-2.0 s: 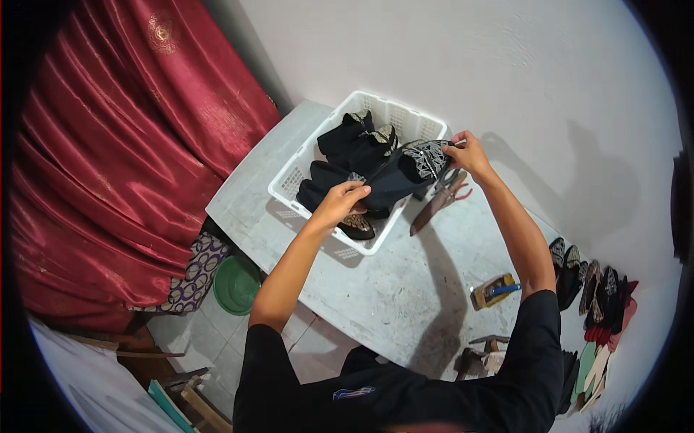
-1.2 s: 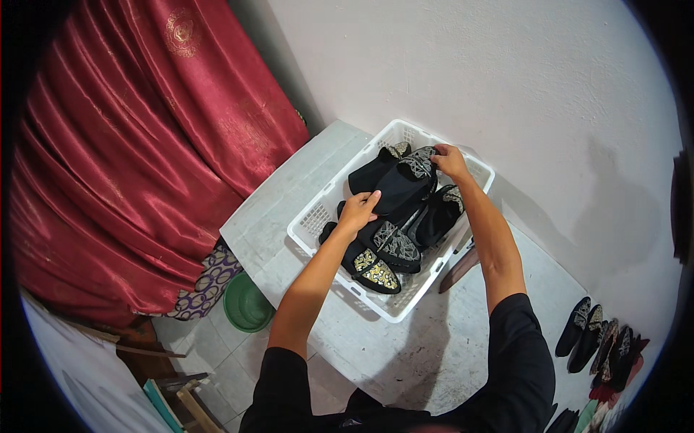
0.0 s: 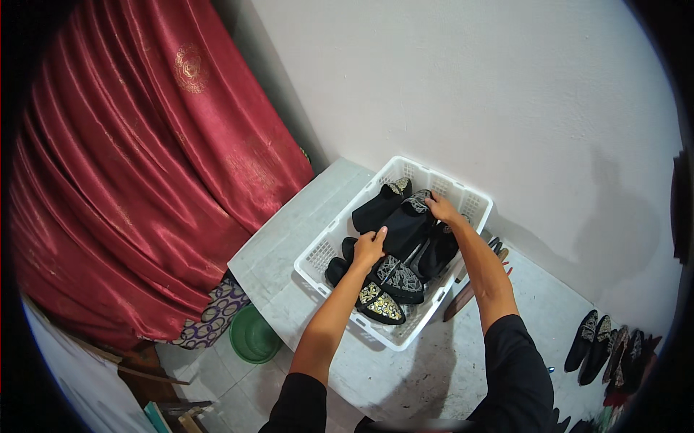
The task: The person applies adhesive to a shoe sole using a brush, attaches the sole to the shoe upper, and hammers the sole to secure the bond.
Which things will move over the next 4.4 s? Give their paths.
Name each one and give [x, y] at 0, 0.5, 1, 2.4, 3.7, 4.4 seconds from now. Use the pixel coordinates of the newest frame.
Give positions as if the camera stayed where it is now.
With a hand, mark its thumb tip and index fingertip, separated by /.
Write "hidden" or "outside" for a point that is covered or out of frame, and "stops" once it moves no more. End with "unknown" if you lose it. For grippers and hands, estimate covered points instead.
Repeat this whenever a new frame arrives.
black loafer upper with gold embroidery: [595, 350] [595, 350] [595, 350] [596, 344] [572, 384] [590, 426]
left hand: [385, 229]/[381, 240] [399, 245]/[377, 222] [508, 305]/[507, 278] [582, 344]/[592, 331] [567, 360]/[577, 323] unknown
right hand: [423, 200]/[430, 191] [472, 230]/[483, 210] [570, 359]/[582, 335] [578, 373]/[595, 357] [544, 430]/[559, 419] unknown

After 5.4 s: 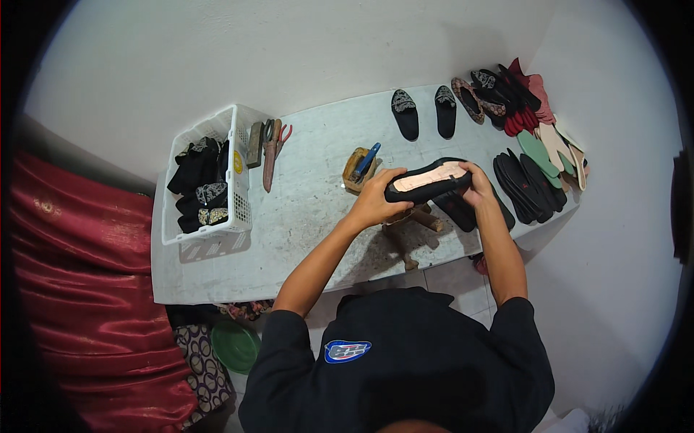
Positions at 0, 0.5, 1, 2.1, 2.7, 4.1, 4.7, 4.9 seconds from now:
black loafer upper with gold embroidery: [428, 182] [404, 200] [387, 217] [390, 214] [385, 215] [386, 217] [391, 213] [391, 213]
black rubber sole: [503, 211] [503, 211] [503, 211] [503, 211] [503, 211] [503, 211] [516, 181] [511, 190]
left hand: [411, 206]/[405, 171] [382, 220]/[377, 193] [359, 235]/[358, 219] [369, 245]/[365, 218] [368, 243]/[366, 213] [376, 245]/[365, 209] [470, 183]/[480, 172] [465, 191]/[479, 181]
right hand: [460, 163]/[451, 163] [439, 180]/[439, 173] [411, 198]/[423, 182] [412, 228]/[406, 187] [399, 221]/[402, 186] [396, 236]/[391, 195] [497, 213]/[511, 198] [491, 224]/[506, 209]

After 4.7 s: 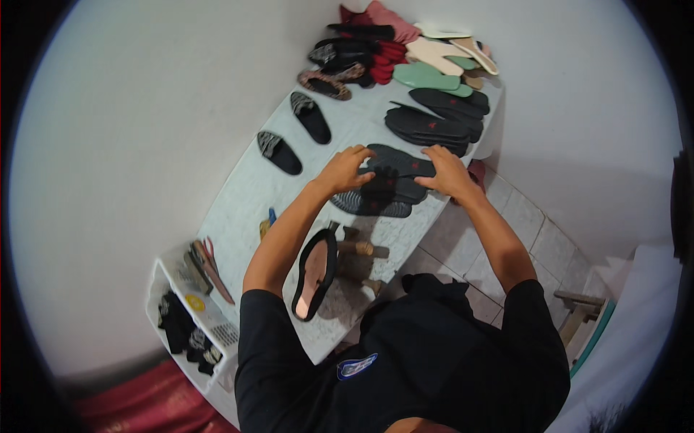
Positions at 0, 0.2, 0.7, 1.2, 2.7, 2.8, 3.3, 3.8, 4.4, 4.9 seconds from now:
black rubber sole: [398, 162] [404, 168] [406, 169] [399, 169] [261, 291] [264, 287] [270, 277] [265, 287] stops
left hand: [370, 177]/[371, 157] [377, 179]/[384, 158] [379, 182]/[385, 154] [378, 175]/[374, 156] [246, 284]/[263, 268] [251, 280]/[265, 266] [261, 271]/[272, 259] [248, 285]/[266, 267] [243, 287]/[268, 262] [241, 287]/[266, 261]
right hand: [418, 180]/[422, 153] [424, 188]/[429, 162] [425, 189]/[430, 165] [418, 191]/[424, 167] [275, 234]/[276, 229] [277, 219]/[279, 212] [281, 213]/[277, 203] [272, 229]/[270, 227] [281, 207]/[277, 206] [270, 204]/[271, 203]

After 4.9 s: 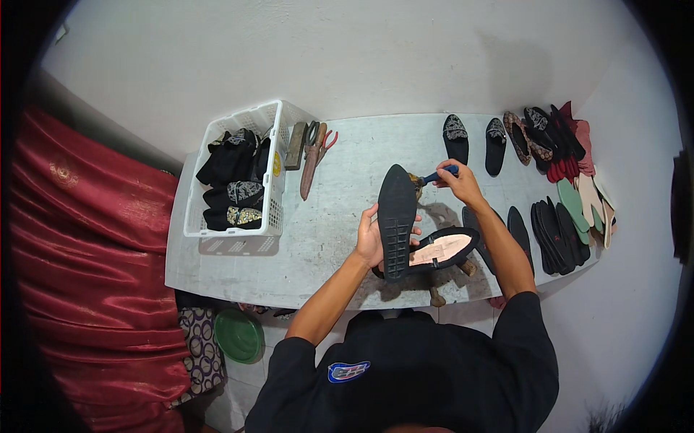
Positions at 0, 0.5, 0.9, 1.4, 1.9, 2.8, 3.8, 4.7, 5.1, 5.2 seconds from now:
black rubber sole: [396, 220] [403, 219] [420, 219] [414, 222] [413, 224] [414, 229] [413, 236] [408, 244] stops
blue-handled glue brush: [436, 176] [465, 169] [466, 175] [470, 178] [470, 176] [461, 206] [454, 209] [453, 228] [440, 246] [447, 233]
left hand: [372, 202]/[413, 206] [381, 198]/[420, 198] [400, 199]/[435, 201] [393, 194]/[432, 196] [388, 197]/[432, 204] [387, 194]/[438, 212] [392, 196]/[439, 215] [388, 198]/[436, 226] [394, 195]/[434, 219] [401, 194]/[438, 221]
right hand: [440, 172]/[439, 171] [480, 160]/[476, 158] [473, 167]/[473, 168] [478, 172]/[477, 175] [475, 173]/[476, 176] [470, 198]/[470, 206] [459, 207]/[458, 213] [464, 227]/[464, 231] [450, 239]/[449, 246] [455, 229]/[454, 235]

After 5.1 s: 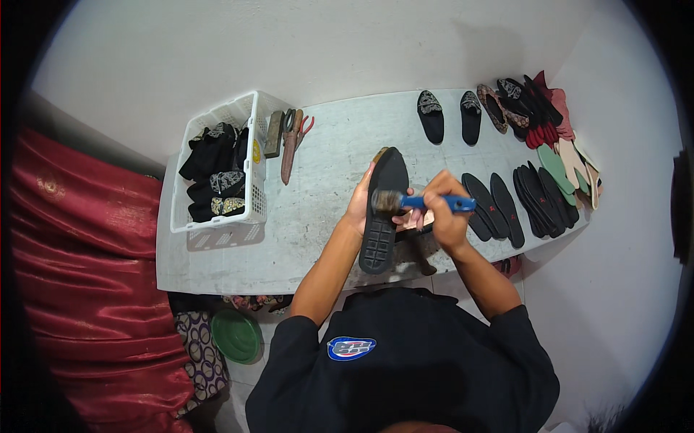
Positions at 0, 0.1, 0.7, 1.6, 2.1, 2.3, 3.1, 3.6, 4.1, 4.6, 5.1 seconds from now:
black rubber sole: [383, 212] [387, 209] [389, 209] [383, 190] [383, 180] [380, 177] [386, 176] [382, 179] [386, 189] [376, 188] [372, 182]
blue-handled glue brush: [421, 202] [426, 188] [422, 198] [413, 194] [412, 202] [403, 227] [415, 179] [429, 180] [440, 187] [435, 191] [431, 207]
left hand: [371, 161]/[413, 180] [378, 160]/[417, 182] [377, 156]/[420, 181] [368, 139]/[404, 149] [370, 134]/[406, 142] [363, 137]/[398, 142] [355, 135]/[399, 136] [352, 141]/[396, 137] [360, 151]/[404, 152] [351, 147]/[396, 141] [349, 141]/[391, 133]
right hand: [429, 194]/[430, 201] [433, 183]/[434, 190] [432, 191]/[432, 199] [422, 187]/[420, 194] [416, 202]/[417, 206] [407, 223]/[410, 226] [427, 174]/[425, 180] [435, 180]/[435, 186] [445, 183]/[446, 191] [444, 189]/[443, 197] [437, 205]/[437, 213]

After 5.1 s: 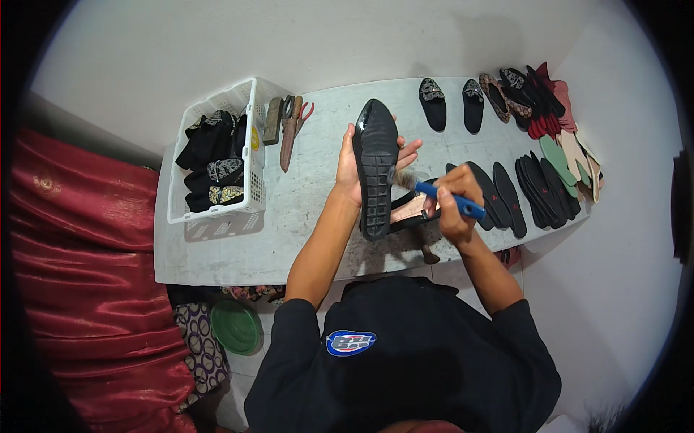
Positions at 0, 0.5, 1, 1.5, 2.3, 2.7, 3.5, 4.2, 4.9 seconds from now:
black rubber sole: [375, 168] [372, 161] [365, 152] [352, 148] [356, 149] [361, 152] [357, 151] [369, 155] [380, 159]
blue-handled glue brush: [437, 194] [433, 189] [425, 197] [442, 203] [436, 215] [443, 191] [443, 193] [423, 207] [461, 146]
left hand: [352, 126]/[394, 119] [346, 121]/[385, 109] [335, 115]/[373, 99] [323, 110]/[356, 91] [333, 109]/[365, 90] [332, 112]/[368, 95] [327, 114]/[362, 95] unknown
right hand: [443, 192]/[443, 199] [443, 188]/[443, 193] [433, 198]/[434, 203] [454, 199]/[450, 205] [445, 210]/[443, 215] [455, 186]/[450, 192] [452, 186]/[450, 193] [426, 200]/[429, 207] [473, 142]/[473, 147]

